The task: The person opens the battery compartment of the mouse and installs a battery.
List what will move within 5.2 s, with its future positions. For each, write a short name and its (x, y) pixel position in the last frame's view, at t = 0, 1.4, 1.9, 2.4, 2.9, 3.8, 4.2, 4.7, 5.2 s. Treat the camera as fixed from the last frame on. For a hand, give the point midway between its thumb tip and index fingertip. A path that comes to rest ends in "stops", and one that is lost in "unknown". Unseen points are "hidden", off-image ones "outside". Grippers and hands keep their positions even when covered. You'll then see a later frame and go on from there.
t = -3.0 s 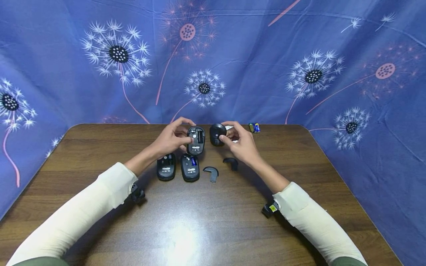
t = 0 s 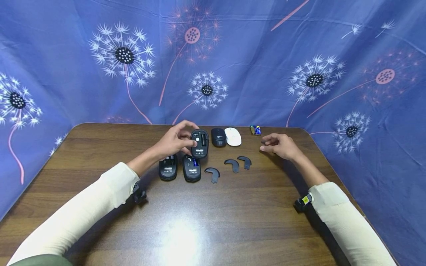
blue and yellow battery: (258, 130) (258, 131) (259, 130) (268, 128) (267, 129) (272, 134) (273, 136) (267, 134) (259, 128)
right hand: (266, 144) (265, 131) (264, 131) (274, 127) (273, 128) (275, 134) (276, 137) (271, 133) (262, 129)

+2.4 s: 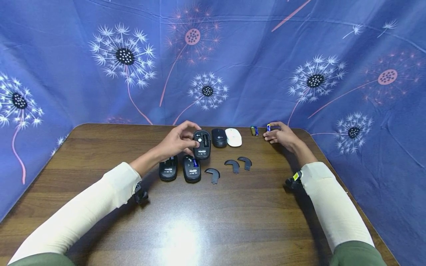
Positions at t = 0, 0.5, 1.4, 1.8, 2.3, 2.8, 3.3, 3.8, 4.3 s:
blue and yellow battery: (268, 129) (268, 129) (272, 134) (274, 137) (267, 134) (259, 129) (249, 127) (238, 128) (231, 130)
right hand: (274, 128) (273, 128) (276, 134) (277, 137) (272, 133) (263, 129) (252, 127) (241, 127) (235, 128)

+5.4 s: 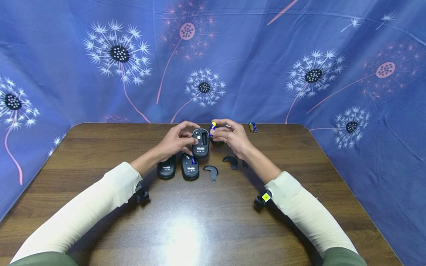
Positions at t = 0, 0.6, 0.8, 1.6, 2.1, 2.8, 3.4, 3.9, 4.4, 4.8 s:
black wireless mouse: (200, 143) (200, 143) (200, 142) (201, 141) (203, 142) (195, 139) (184, 138) (171, 138) (156, 141) (144, 143)
blue and yellow battery: (213, 129) (205, 133) (204, 136) (206, 138) (207, 139) (199, 135) (188, 134) (175, 134) (160, 137) (149, 137)
left hand: (201, 134) (201, 134) (201, 134) (202, 133) (204, 134) (195, 130) (184, 130) (171, 129) (155, 132) (143, 136)
right hand: (216, 127) (208, 129) (206, 133) (206, 131) (207, 132) (202, 128) (194, 131) (181, 132) (164, 137) (150, 140)

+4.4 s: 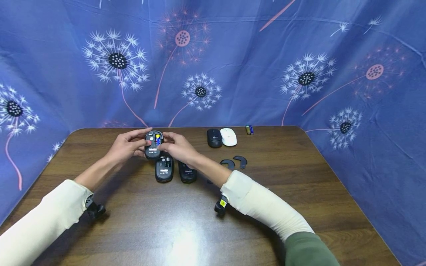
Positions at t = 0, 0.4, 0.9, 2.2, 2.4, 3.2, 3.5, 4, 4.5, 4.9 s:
black wireless mouse: (154, 144) (143, 146) (127, 152) (103, 152) stops
blue and yellow battery: (158, 140) (147, 141) (131, 149) (108, 149) stops
left hand: (153, 135) (141, 140) (126, 146) (101, 145) (99, 144) (98, 141) (100, 134) (113, 131) (125, 131) (132, 131)
right hand: (162, 140) (148, 144) (124, 149) (113, 144) (111, 145) (109, 149) (113, 145) (119, 142) (126, 139) (130, 135)

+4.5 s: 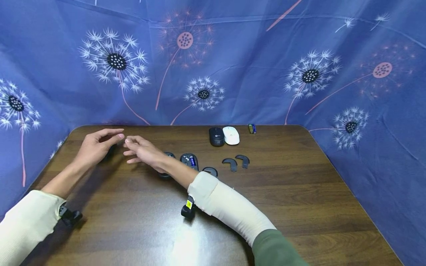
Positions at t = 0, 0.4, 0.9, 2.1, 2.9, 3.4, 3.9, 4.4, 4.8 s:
left hand: (125, 133) (132, 133) (139, 134) (161, 131) (178, 135) (190, 137) (201, 139) (211, 142) (217, 145)
right hand: (126, 140) (129, 137) (135, 138) (172, 135) (191, 134) (199, 134) (210, 133) (219, 133) (222, 137)

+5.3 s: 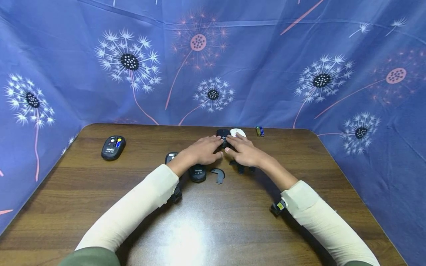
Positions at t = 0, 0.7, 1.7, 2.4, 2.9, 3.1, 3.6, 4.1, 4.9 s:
black wireless mouse: (223, 138) (212, 139) (206, 140) (206, 140) (208, 137) (210, 137) (214, 140) (216, 147) (214, 154)
curved black battery cover: hidden hidden hidden hidden hidden hidden (215, 131) (217, 137) (215, 142)
left hand: (227, 147) (215, 147) (209, 139) (207, 140) (210, 135) (211, 132) (216, 131) (220, 140) (217, 146)
right hand: (229, 143) (218, 145) (213, 139) (212, 139) (213, 134) (216, 131) (222, 132) (223, 138) (220, 146)

